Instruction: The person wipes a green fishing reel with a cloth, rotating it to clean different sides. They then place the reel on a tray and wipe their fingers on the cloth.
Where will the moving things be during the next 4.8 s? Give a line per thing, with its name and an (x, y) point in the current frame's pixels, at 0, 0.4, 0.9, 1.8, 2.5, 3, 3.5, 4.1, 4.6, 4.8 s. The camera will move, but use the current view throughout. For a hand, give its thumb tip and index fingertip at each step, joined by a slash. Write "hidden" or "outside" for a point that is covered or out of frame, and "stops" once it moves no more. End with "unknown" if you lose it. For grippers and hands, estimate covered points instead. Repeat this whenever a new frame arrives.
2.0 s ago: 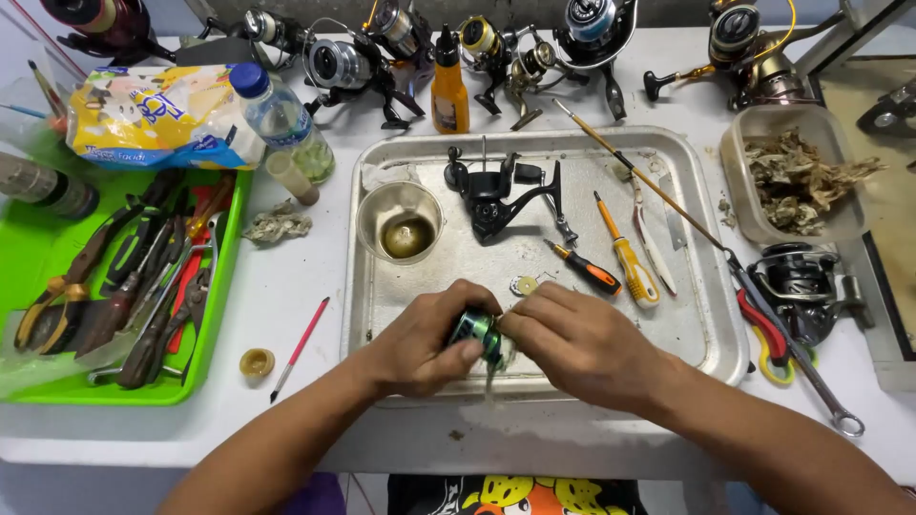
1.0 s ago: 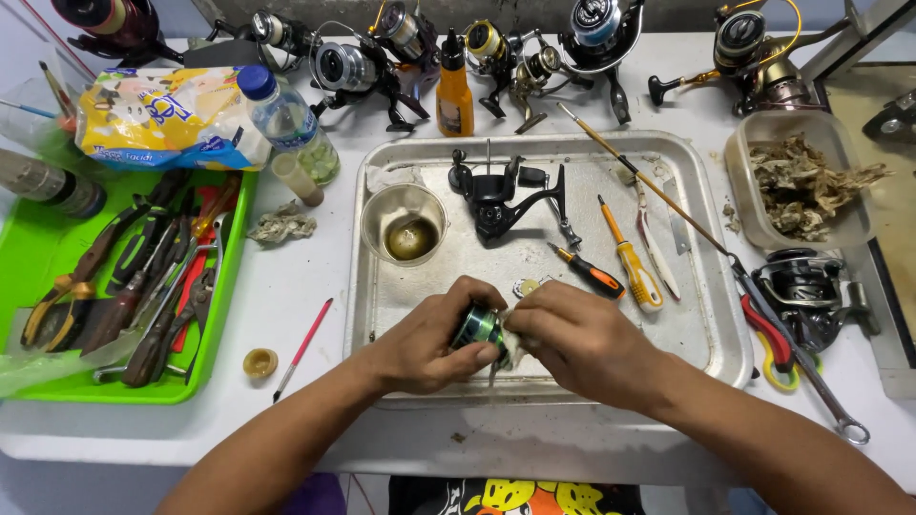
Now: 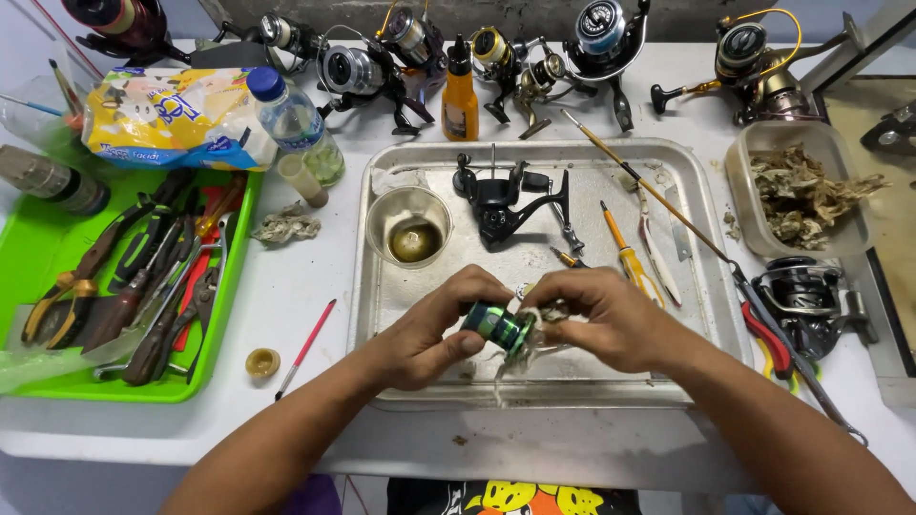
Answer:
green fishing reel spool: (498, 328) (500, 341) (505, 355) (503, 343) (490, 346) (490, 341) (495, 341) (496, 331) (500, 330) (497, 321)
crumpled dirty cloth: (530, 340) (541, 344) (531, 348) (542, 331) (538, 362) (533, 356) (534, 363) (533, 348) (537, 352) (528, 347)
left hand: (476, 339)/(510, 293) (474, 323)/(510, 298) (488, 334)/(516, 315) (488, 325)/(509, 304) (471, 333)/(493, 292) (471, 297)/(506, 297) (481, 305)/(524, 316) (491, 291)/(525, 289) (488, 285)/(530, 303) (491, 282)/(537, 302)
right hand: (535, 333)/(523, 314) (539, 325)/(523, 320) (520, 342)/(515, 339) (513, 341)/(527, 315) (488, 356)/(505, 308) (499, 348)/(496, 308) (508, 354)/(504, 310) (506, 336)/(506, 303) (501, 334)/(511, 305) (513, 319)/(501, 298)

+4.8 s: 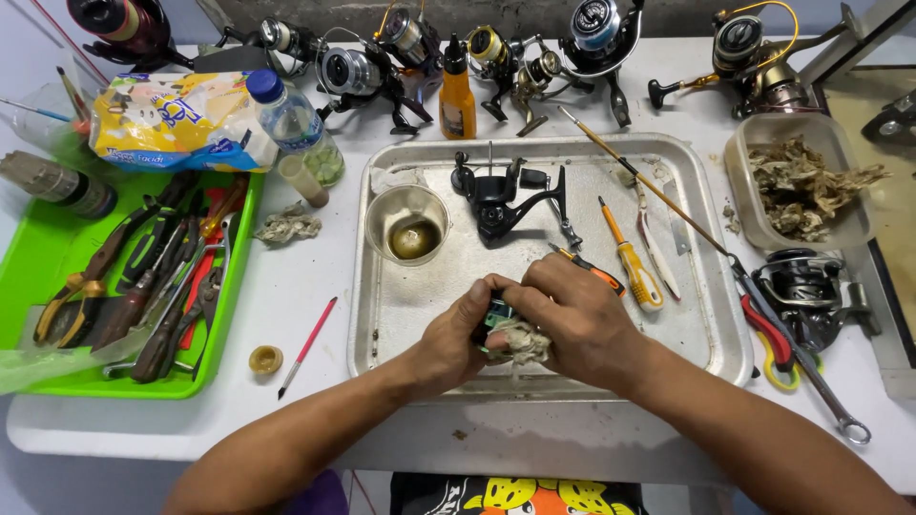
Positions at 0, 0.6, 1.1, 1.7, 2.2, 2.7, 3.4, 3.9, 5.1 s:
green fishing reel spool: (494, 318) (495, 323) (511, 306) (502, 313) (497, 308) (491, 310) (501, 294) (500, 322) (464, 303)
crumpled dirty cloth: (522, 342) (536, 341) (525, 337) (540, 325) (539, 324) (531, 330) (520, 335) (530, 348) (553, 269)
left hand: (487, 278)/(533, 298) (475, 274)/(530, 298) (504, 292)/(530, 292) (480, 280)/(527, 282) (476, 272)/(534, 279) (468, 270)/(516, 280) (504, 299)/(517, 286) (479, 275)/(535, 305) (443, 249)/(486, 276)
right hand: (507, 314)/(496, 294) (514, 336)/(503, 296) (540, 299)/(530, 300) (524, 307)/(509, 286) (514, 327)/(509, 286) (518, 307)/(501, 282) (512, 319)/(509, 298) (504, 321)/(503, 300) (543, 283)/(532, 245)

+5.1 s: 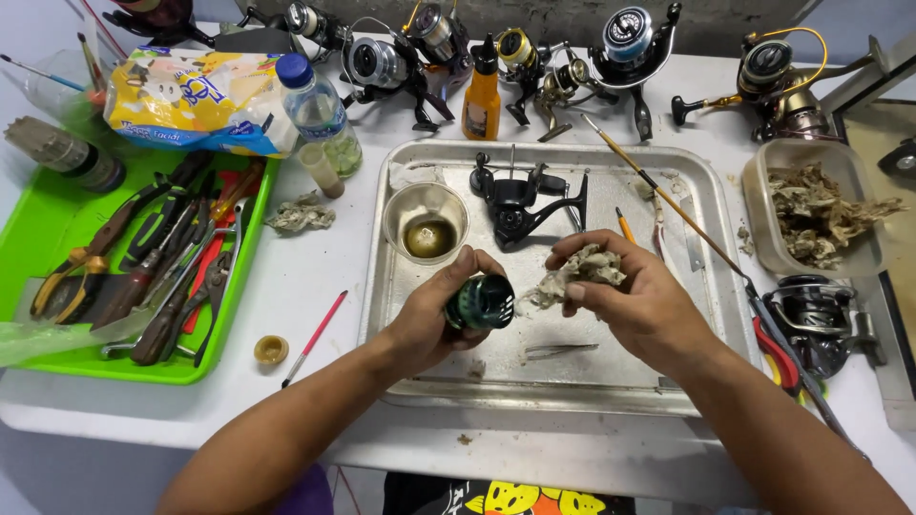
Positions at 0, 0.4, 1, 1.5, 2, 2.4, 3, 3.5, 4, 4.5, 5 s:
green fishing reel spool: (481, 303) (502, 338) (511, 340) (505, 339) (501, 336) (516, 347) (505, 338) (501, 353) (496, 354) (505, 342) (509, 341)
crumpled dirty cloth: (575, 275) (554, 314) (537, 325) (532, 330) (517, 332) (524, 318) (524, 311) (511, 323) (511, 317) (516, 316) (548, 319)
left hand: (465, 247)/(505, 277) (484, 266)/(514, 313) (485, 301)/(497, 285) (488, 297)/(499, 278) (493, 295)/(500, 279) (491, 319)/(505, 298) (493, 299)/(498, 305) (494, 300)/(494, 296) (496, 285)/(501, 299) (490, 295)/(500, 286) (490, 309)/(502, 289)
right hand: (565, 288)/(555, 249) (542, 319)/(527, 292) (534, 328)/(504, 306) (543, 335)/(511, 307) (529, 324)/(509, 310) (535, 337)/(516, 314) (537, 329)/(519, 310) (518, 329)/(508, 316) (511, 335)/(505, 321) (529, 335)/(510, 310) (570, 312)/(540, 290)

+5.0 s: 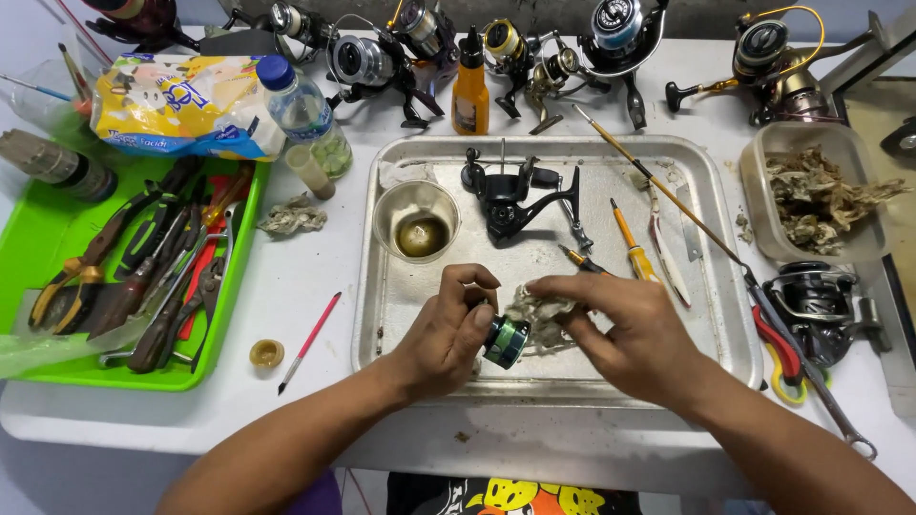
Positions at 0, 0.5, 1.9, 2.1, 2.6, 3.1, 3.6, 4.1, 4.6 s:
green fishing reel spool: (504, 340) hidden (513, 340) (519, 336) (519, 351) (515, 325) (516, 335) stops
crumpled dirty cloth: (541, 318) (501, 313) (537, 325) (546, 322) (534, 304) (557, 317) (528, 302) (534, 294) (523, 291)
left hand: (484, 309)/(495, 288) (478, 288)/(484, 277) (507, 343)/(497, 309) (510, 345)/(502, 309) (509, 355)/(498, 323) (504, 342)/(493, 319) (494, 340)/(495, 334) (505, 355)/(505, 290) (509, 344)/(506, 295)
right hand: (563, 310)/(532, 288) (512, 358)/(483, 338) (545, 328)/(528, 308) (542, 316)/(531, 310) (548, 332)/(523, 329) (554, 320)/(530, 285) (548, 334)/(519, 306) (551, 307)/(524, 298) (542, 313)/(520, 305)

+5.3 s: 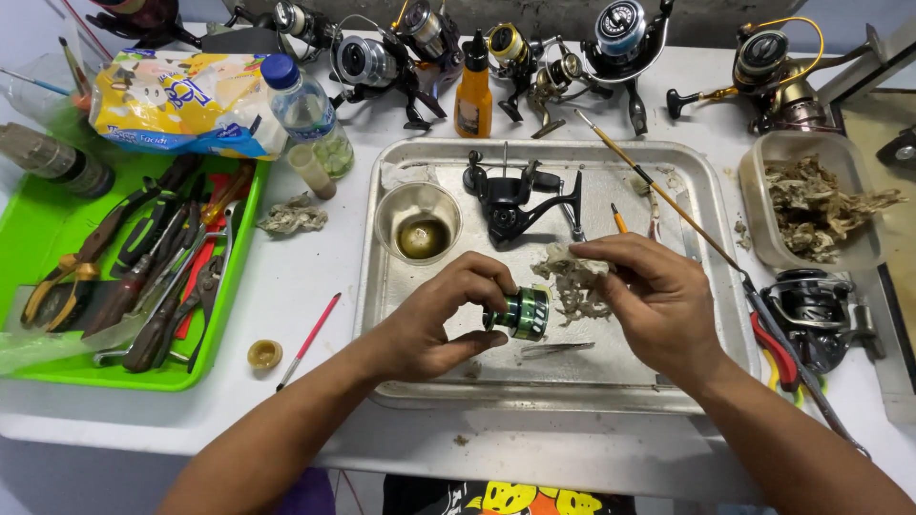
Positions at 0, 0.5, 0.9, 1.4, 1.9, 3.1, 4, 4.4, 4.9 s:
green fishing reel spool: (518, 313) (517, 331) (517, 323) (501, 329) (510, 345) (504, 329) (499, 328) (490, 303) (491, 326)
crumpled dirty cloth: (572, 282) (540, 321) (535, 287) (578, 326) (573, 338) hidden (537, 324) (537, 345) (538, 343)
left hand: (507, 338)/(508, 308) (510, 350)/(513, 326) (507, 346)/(504, 313) (490, 345)/(501, 283) (505, 369)/(526, 320) (496, 345)/(511, 297) (492, 336)/(510, 302) (502, 308)/(498, 274) (496, 337)/(507, 293)
right hand: (596, 275)/(579, 256) (553, 307)/(527, 304) (560, 302)/(536, 291) (584, 328)/(583, 309) (549, 334)/(533, 328) (548, 342)/(534, 322) (541, 336)/(521, 337) (547, 329)/(522, 319) (549, 353)/(543, 312)

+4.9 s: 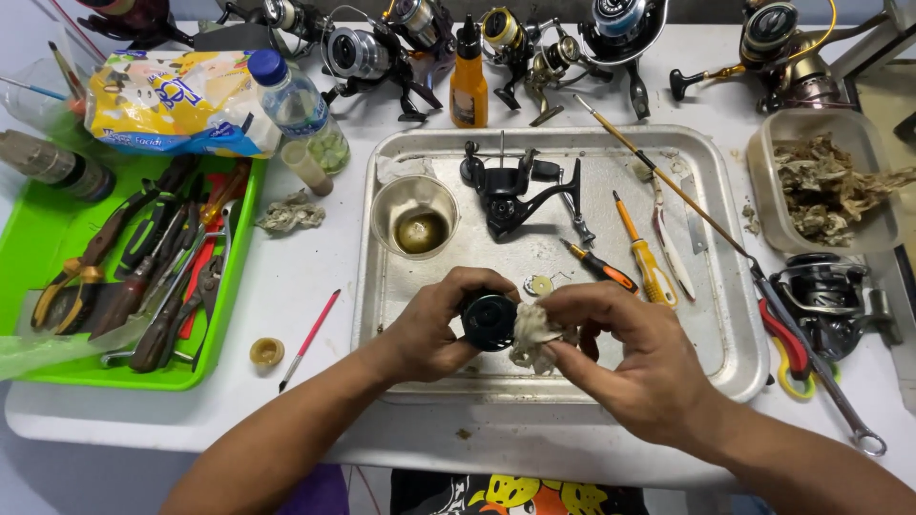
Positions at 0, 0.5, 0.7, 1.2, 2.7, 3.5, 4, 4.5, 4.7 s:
green fishing reel spool: (490, 320) (497, 323) (498, 314) (500, 325) (514, 335) (495, 354) (495, 344) (491, 349) (484, 334)
crumpled dirty cloth: (535, 338) (505, 348) (511, 342) (528, 344) (550, 340) (537, 314) (528, 313) (571, 311) (560, 309)
left hand: (495, 332)/(505, 286) (486, 345)/(518, 299) (497, 324)/(511, 285) (497, 339)/(519, 297) (519, 363)/(532, 307) (504, 328)/(519, 314) (501, 307)/(512, 330) (527, 343)/(518, 337) (513, 319)/(511, 316)
right hand: (547, 348)/(540, 306) (501, 382)/(505, 346) (500, 372)/(505, 333) (535, 341)/(528, 343) (536, 334)/(535, 308) (562, 316)/(549, 289) (546, 304)/(538, 283) (540, 295)/(542, 281) (526, 308)/(507, 299)

